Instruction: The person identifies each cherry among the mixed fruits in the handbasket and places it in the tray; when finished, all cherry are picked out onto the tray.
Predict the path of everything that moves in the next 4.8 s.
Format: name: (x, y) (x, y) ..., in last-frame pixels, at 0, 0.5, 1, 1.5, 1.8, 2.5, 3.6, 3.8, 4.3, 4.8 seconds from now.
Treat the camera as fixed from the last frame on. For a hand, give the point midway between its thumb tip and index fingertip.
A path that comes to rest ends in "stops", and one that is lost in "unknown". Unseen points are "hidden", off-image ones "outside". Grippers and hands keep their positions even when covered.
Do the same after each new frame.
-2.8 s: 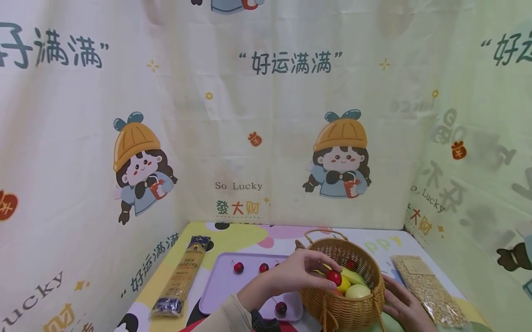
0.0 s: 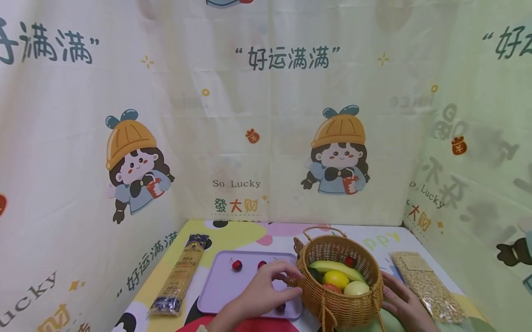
dark red cherry: (350, 261) (350, 261) hidden hidden hidden hidden (333, 265) (322, 266) (268, 272) (237, 287)
left hand: (303, 287) (338, 269) (353, 263) (357, 261) (362, 268) (356, 277) (336, 267) (323, 269) (270, 275) (242, 289)

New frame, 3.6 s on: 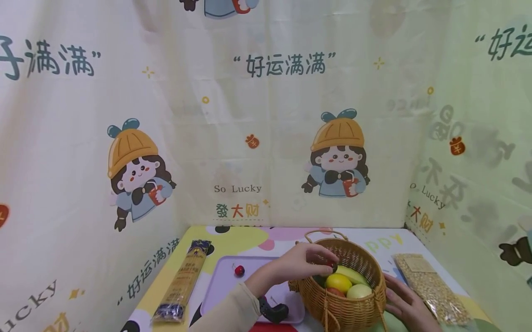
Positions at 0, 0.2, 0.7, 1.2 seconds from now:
dark red cherry: (333, 267) (322, 269) (269, 276) (239, 292)
left hand: (337, 270) (324, 271) (272, 279) (243, 293)

